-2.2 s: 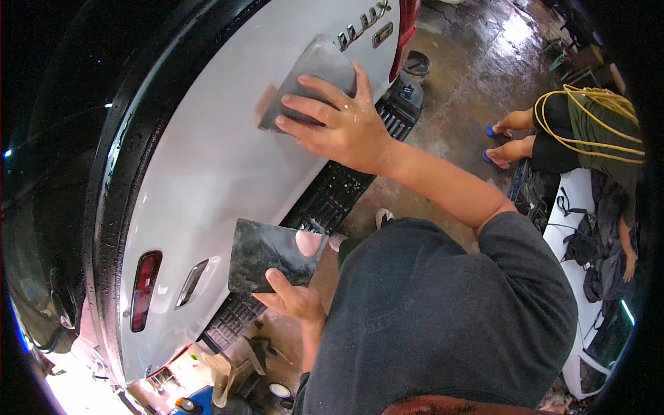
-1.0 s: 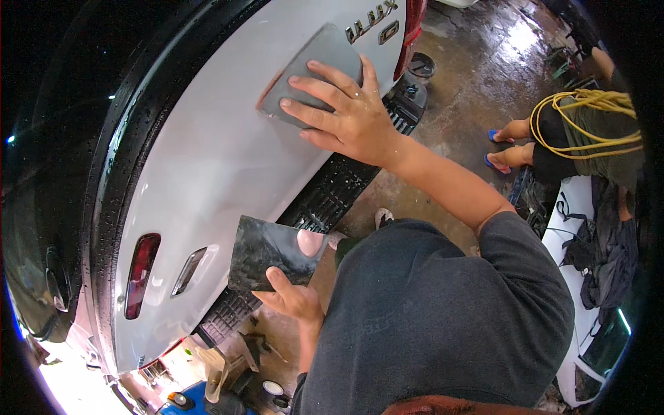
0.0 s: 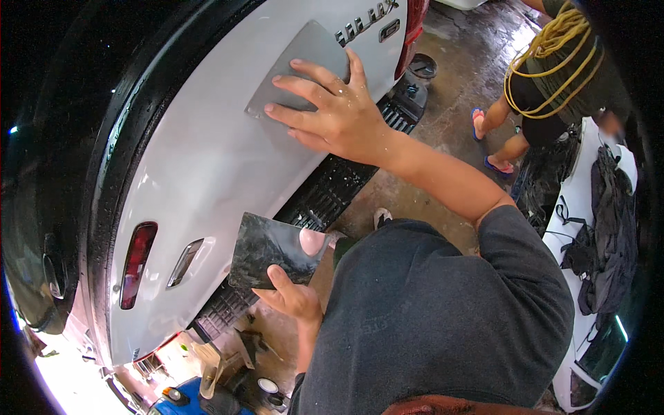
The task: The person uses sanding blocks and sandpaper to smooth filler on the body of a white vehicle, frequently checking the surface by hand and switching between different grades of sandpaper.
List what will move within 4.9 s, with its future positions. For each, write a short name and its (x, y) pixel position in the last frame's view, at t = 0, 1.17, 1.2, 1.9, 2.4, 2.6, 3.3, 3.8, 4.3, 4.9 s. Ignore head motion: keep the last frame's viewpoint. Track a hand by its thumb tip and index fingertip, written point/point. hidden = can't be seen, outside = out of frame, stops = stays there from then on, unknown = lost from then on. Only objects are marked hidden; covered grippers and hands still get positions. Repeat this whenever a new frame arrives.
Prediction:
small gray metal filler spreader: (299, 76) (328, 301) (330, 303) (298, 363) (235, 369) (238, 360) (234, 289) (232, 274) (233, 273) (253, 312)
dark metal plate with pink filler: (276, 252) (300, 327) (298, 335) (275, 397) (223, 393) (213, 386) (198, 359) (192, 359) (193, 358) (204, 350)
left hand: (269, 267)/(247, 252) (293, 332)/(286, 320) (292, 342)/(285, 331) (275, 405)/(265, 400) (227, 399)/(218, 397) (215, 390)/(208, 390) (195, 367)/(184, 358) (187, 366)/(179, 355) (188, 364)/(181, 354) (199, 355)/(195, 343)
right hand: (302, 134)/(277, 116) (355, 319)/(329, 311) (355, 319)/(330, 311) (316, 373)/(295, 360) (264, 383)/(239, 384) (263, 373)/(243, 369) (240, 307)/(228, 297) (232, 291)/(223, 284) (234, 291)/(224, 285) (256, 323)/(253, 307)

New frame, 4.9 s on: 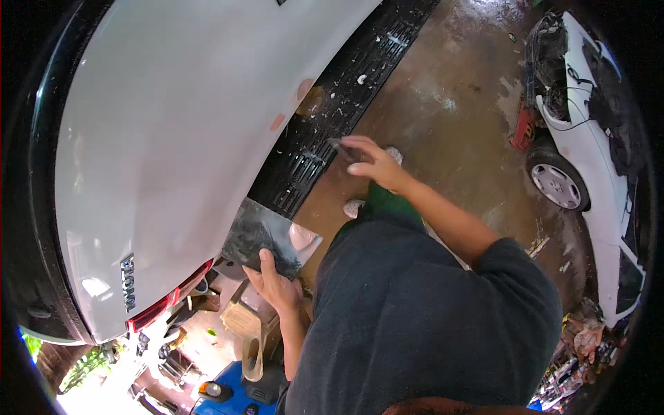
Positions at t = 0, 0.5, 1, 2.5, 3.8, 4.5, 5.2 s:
small gray metal filler spreader: (343, 151) (315, 133) (298, 119) (318, 170) (368, 107) (279, 97) (279, 91)
dark metal plate with pink filler: (269, 240) (268, 236) (262, 262) (238, 247) (500, 252) (529, 198) (521, 193)
left hand: (262, 250)/(246, 237) (262, 247)/(246, 233) (255, 273)/(239, 261) (242, 265)/(216, 258) (509, 259)/(502, 266) (537, 204)/(539, 199) (527, 195)/(529, 196)
right hand: (350, 170)/(341, 145) (318, 165)/(304, 145) (299, 151)/(288, 134) (346, 193)/(314, 194) (421, 80)/(345, 120) (290, 68)/(294, 75) (290, 62)/(293, 70)

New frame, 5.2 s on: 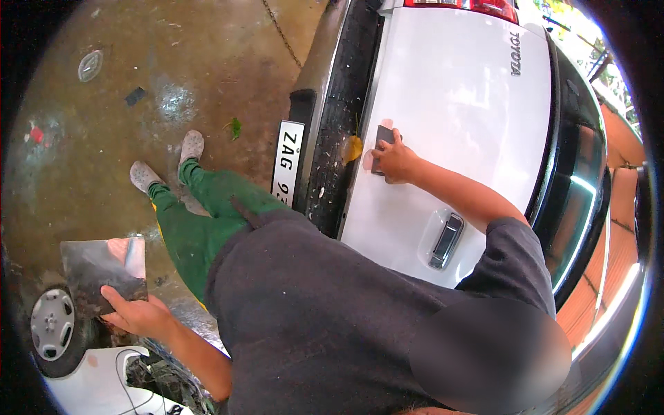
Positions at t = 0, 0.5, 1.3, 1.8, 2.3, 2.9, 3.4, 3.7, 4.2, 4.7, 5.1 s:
small gray metal filler spreader: (384, 150) (383, 152) (391, 126) (343, 203) (363, 189) (400, 168) (381, 151) (380, 153) (383, 152) (380, 150) (393, 146)
dark metal plate with pink filler: (104, 275) (104, 270) (182, 166) (284, 160) (270, 139) (184, 156) (143, 221) (143, 219) (143, 218) (141, 224) (134, 232)
left hand: (103, 287)/(92, 288) (102, 282)/(93, 286) (159, 177)/(159, 159) (276, 154)/(273, 135) (260, 173)/(249, 135) (176, 183)/(159, 158) (135, 235)/(122, 229) (136, 234)/(123, 227) (135, 234)/(121, 228) (135, 239)/(121, 233) (126, 251)/(115, 241)
right hand: (390, 176)/(378, 170) (388, 178)/(378, 170) (393, 156)/(382, 124) (340, 251)/(335, 204) (345, 243)/(347, 201) (395, 198)/(386, 184) (387, 177)/(376, 171) (385, 179)/(374, 173) (387, 178)/(378, 171) (386, 177)/(375, 169) (387, 180)/(381, 167)

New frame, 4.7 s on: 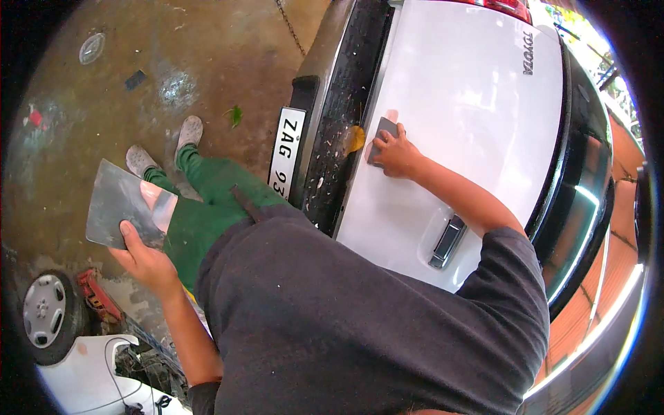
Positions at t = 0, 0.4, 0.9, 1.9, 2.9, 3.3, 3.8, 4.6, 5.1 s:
small gray metal filler spreader: (384, 142) (397, 138) (322, 297) (397, 133) (398, 129) (436, 95) (442, 122) (436, 113) (394, 151)
dark metal plate with pink filler: (129, 207) (121, 216) (146, 181) (96, 186) (90, 215) (84, 150) (408, 22) (514, 85) (355, 15)
left hand: (121, 224)/(108, 216) (110, 236)/(102, 225) (101, 202)/(113, 149) (76, 196)/(78, 188) (69, 231)/(74, 220) (46, 162)/(59, 132) (420, 18)/(409, 4) (523, 86)/(517, 74) (367, 14)/(366, 19)
right hand: (388, 171)/(377, 161) (389, 174)/(383, 160) (335, 335)/(313, 276) (402, 161)/(395, 152) (400, 164)/(401, 160) (425, 130)/(419, 94) (407, 179)/(444, 121) (427, 130)/(436, 107) (392, 168)/(387, 156)

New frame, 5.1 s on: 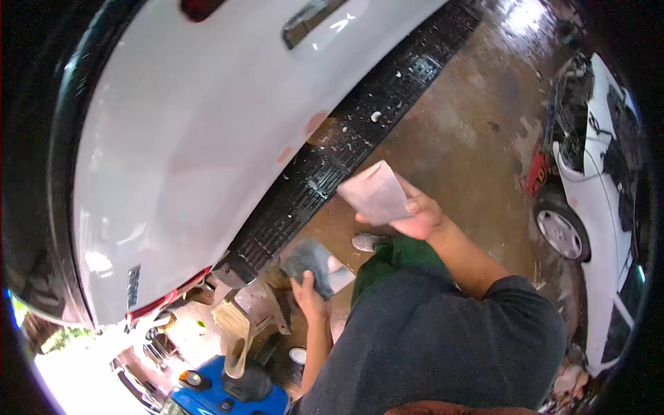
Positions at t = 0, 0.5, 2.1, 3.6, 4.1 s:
small gray metal filler spreader: (376, 194) (337, 130) (335, 119) (329, 126) (335, 128)
dark metal plate with pink filler: (315, 269) (372, 274) (376, 283) stops
left hand: (309, 272)/(299, 260) (366, 272)/(370, 269) (371, 282)/(375, 280) stops
right hand: (406, 205)/(369, 175) (333, 162)/(328, 144) (333, 151)/(327, 136) (327, 159)/(321, 146) (332, 158)/(323, 143)

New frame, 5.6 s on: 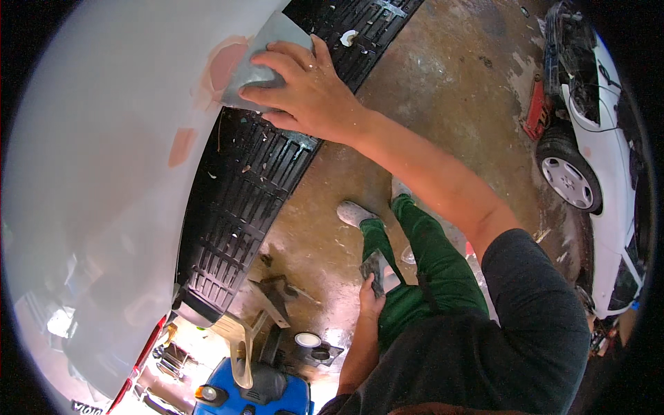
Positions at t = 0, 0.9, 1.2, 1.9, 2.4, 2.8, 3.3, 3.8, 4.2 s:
small gray metal filler spreader: (268, 65) (441, 165) (447, 148) (394, 146) (267, 65) (264, 63) (264, 62) (273, 68) (275, 68)
dark metal plate with pink filler: (380, 273) (359, 179) (317, 192) (292, 283) (370, 273) (366, 274) stops
left hand: (372, 274)/(376, 268) (346, 185)/(329, 159) (328, 221)/(274, 181) (288, 305)/(253, 283) (362, 275)/(360, 266) (358, 276)/(357, 268) stops
right hand: (272, 120)/(249, 101) (455, 229)/(431, 191) (458, 212)/(442, 170) (444, 152)/(384, 127) (267, 119)/(245, 106) (265, 120)/(243, 106) (270, 119)/(249, 102) (277, 119)/(257, 100) (279, 116)/(256, 96)

